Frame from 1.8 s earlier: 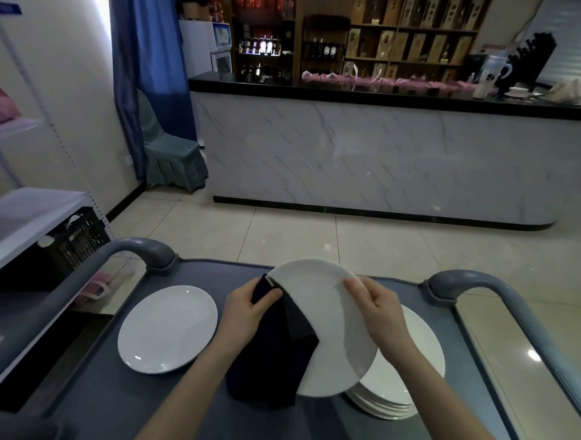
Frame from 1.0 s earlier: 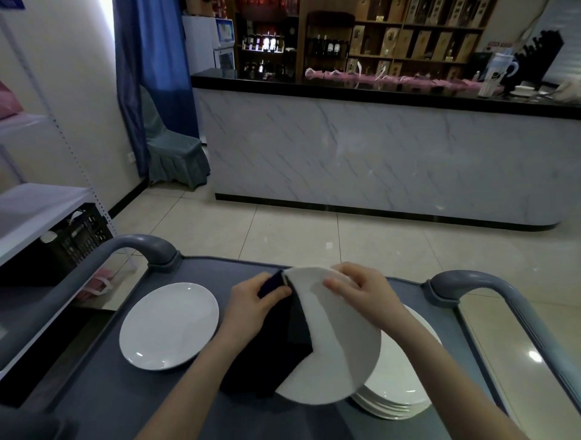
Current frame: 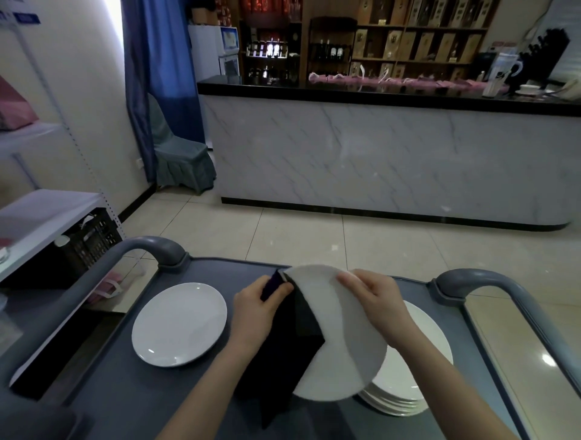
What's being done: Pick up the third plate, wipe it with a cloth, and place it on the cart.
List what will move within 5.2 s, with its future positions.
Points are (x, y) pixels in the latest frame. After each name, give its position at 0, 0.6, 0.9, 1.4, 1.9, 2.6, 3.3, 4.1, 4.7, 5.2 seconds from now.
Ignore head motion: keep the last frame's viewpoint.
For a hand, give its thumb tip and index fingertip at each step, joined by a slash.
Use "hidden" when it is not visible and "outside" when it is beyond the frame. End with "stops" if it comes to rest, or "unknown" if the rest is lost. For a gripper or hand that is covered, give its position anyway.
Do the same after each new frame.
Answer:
white round plate: (327, 333) (326, 337) (314, 309) (325, 339) (300, 311) (306, 296) (301, 279) (294, 286) (313, 296) (327, 278)
dark purple cloth: (281, 345) (269, 345) (276, 344) (270, 347) (262, 344) (283, 348) (297, 347) (267, 345) (279, 311) (285, 312)
left hand: (286, 283)/(276, 299) (288, 289)/(276, 301) (269, 285)/(270, 296) (290, 295)/(279, 302) (252, 285)/(254, 297) (264, 292)/(268, 297) (266, 293)/(265, 298) (241, 281)/(251, 297) (281, 279)/(290, 264) (332, 318)/(340, 283)
right hand: (340, 271)/(351, 297) (327, 279)/(327, 288) (351, 261)/(351, 287) (327, 276)/(324, 290) (331, 271)/(327, 271) (352, 267)/(342, 284) (350, 271)/(334, 274) (328, 306)/(304, 302) (320, 300)/(319, 315) (348, 291)/(331, 290)

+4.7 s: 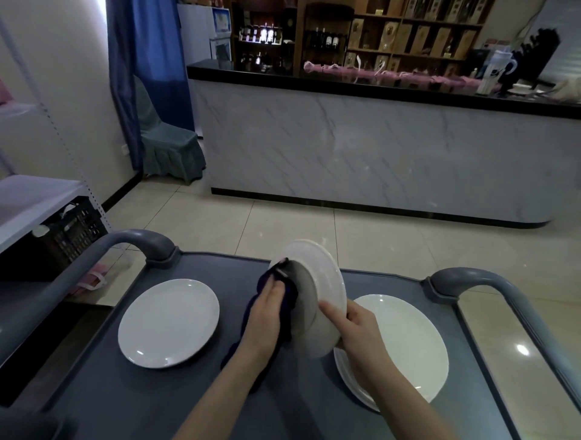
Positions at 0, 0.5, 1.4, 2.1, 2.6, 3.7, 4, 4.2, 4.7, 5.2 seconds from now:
white round plate: (313, 298) (328, 280) (336, 280) (339, 329) (346, 318) (277, 309) (232, 330) (207, 325) (169, 314) (167, 320)
dark purple cloth: (277, 313) (283, 315) (291, 313) (294, 336) (295, 314) (285, 373) (275, 387) (283, 362) stops
left hand: (280, 280)/(288, 264) (334, 322)/(342, 285) (334, 323)/(343, 286) (326, 281)/(334, 250) (329, 334)/(343, 296) (220, 309)/(229, 297) (192, 346)/(180, 330) (166, 353)/(156, 331) (124, 335)/(122, 314) (125, 340)/(127, 321)
right hand: (320, 302)/(318, 317) (350, 294)/(332, 292) (363, 289)/(345, 288) (357, 312)/(347, 329) (367, 306)/(349, 309) (298, 344)/(288, 328) (261, 377)/(236, 357) (220, 375)/(210, 330) (211, 326)/(213, 305) (205, 330)/(205, 312)

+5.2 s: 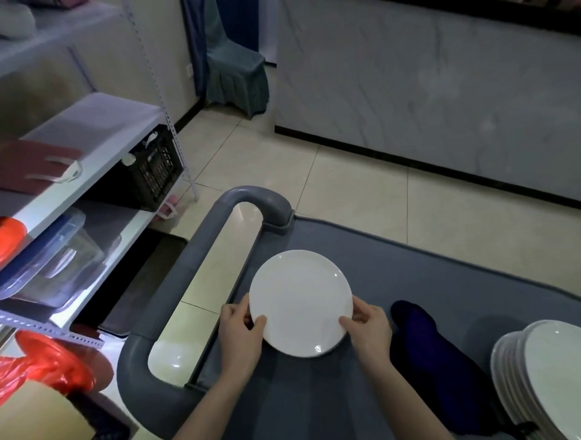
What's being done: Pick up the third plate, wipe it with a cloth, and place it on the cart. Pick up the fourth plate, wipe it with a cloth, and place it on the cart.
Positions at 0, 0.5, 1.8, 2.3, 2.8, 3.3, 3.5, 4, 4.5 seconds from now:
white round plate: (561, 383) (561, 383) (533, 372) (533, 369) (530, 351) (492, 355) (488, 353) (476, 347) (483, 346)
dark purple cloth: (438, 374) (438, 374) (438, 374) (438, 374) (438, 374) (438, 374) (430, 378) (446, 380) outside
left hand: (260, 317)/(261, 297) (261, 317)/(253, 292) (554, 397)/(538, 360) (542, 397)/(528, 360) (544, 389)/(526, 352) (416, 316)/(411, 303) (422, 322)/(409, 303) (417, 295)/(418, 292) (549, 311)/(561, 307)
right hand: (344, 324)/(341, 300) (347, 322)/(341, 302) outside outside outside outside outside outside/(566, 342) outside

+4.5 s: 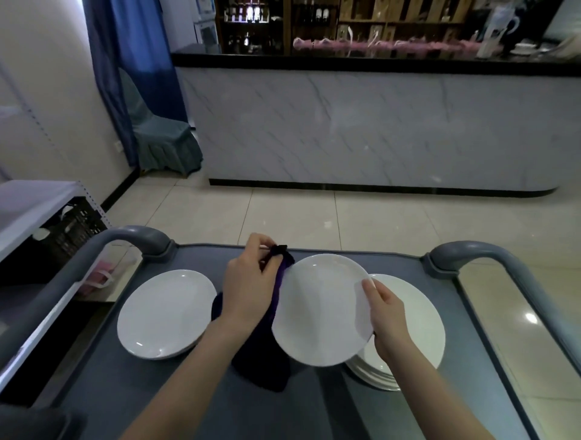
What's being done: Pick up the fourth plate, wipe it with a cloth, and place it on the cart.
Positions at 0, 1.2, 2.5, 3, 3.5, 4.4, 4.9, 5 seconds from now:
white round plate: (324, 309) (344, 307) (347, 293) (333, 331) (354, 337) (349, 339) (336, 312) (340, 321)
dark purple cloth: (263, 336) (309, 303) (312, 314) (297, 321) (308, 349) (300, 352) (299, 352) (297, 356)
left hand: (279, 253)/(276, 247) (323, 295)/(328, 264) (355, 337)/(370, 303) (343, 278)/(347, 247) (331, 283)/(325, 277) (322, 282)/(312, 286) (281, 272)/(284, 282) (290, 272)/(290, 282)
right hand: (364, 281)/(355, 295) (385, 275)/(375, 277) (393, 270)/(382, 269) (365, 283)/(353, 284) (345, 279)/(352, 295) (333, 277)/(344, 297) (370, 267)/(364, 283) (358, 271)/(358, 276)

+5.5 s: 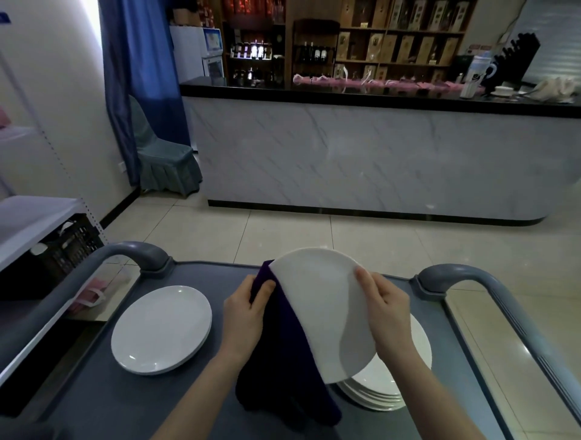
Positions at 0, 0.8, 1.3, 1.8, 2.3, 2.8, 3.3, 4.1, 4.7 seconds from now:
white round plate: (320, 315) (321, 307) (332, 343) (318, 316) (321, 339) (318, 324) (313, 312) (314, 306) (326, 339)
dark purple cloth: (280, 356) (278, 345) (276, 353) (280, 361) (273, 357) (273, 359) (268, 359) stops
left hand: (269, 279)/(275, 286) (274, 265)/(274, 274) (301, 285)/(301, 284) (266, 285)/(270, 290) (286, 286)/(284, 290) (269, 277)/(271, 286) (259, 280)/(264, 291) (272, 276)/(269, 274) (295, 291)/(292, 287)
right hand: (358, 270)/(362, 301) (361, 264)/(368, 299) (314, 281)/(328, 297) (347, 270)/(350, 293) (323, 285)/(333, 306) (333, 274)/(335, 285) (351, 270)/(357, 303) (356, 268)/(361, 302) (318, 281)/(336, 298)

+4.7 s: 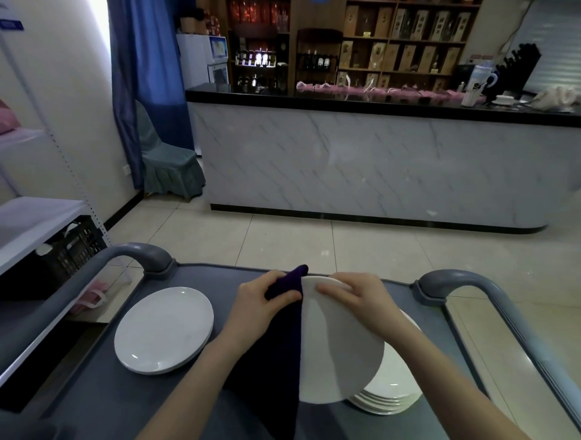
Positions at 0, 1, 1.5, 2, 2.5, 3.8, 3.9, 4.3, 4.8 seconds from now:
white round plate: (327, 339) (311, 312) (323, 343) (316, 335) (303, 308) (303, 308) (297, 291) (289, 288) (287, 291)
left hand: (297, 292)/(294, 288) (272, 275)/(268, 278) (296, 297)/(291, 292) (281, 292)/(276, 291) (257, 279)/(256, 284) (260, 282)/(258, 282) (257, 286)/(255, 291) (240, 285)/(249, 298) (234, 282)/(245, 296)
right hand: (320, 283)/(337, 300) (345, 274)/(344, 300) (310, 285)/(328, 304) (322, 284)/(323, 297) (338, 271)/(337, 294) (336, 266)/(341, 298) (344, 270)/(329, 291) (324, 297)/(338, 261) (317, 327)/(292, 316)

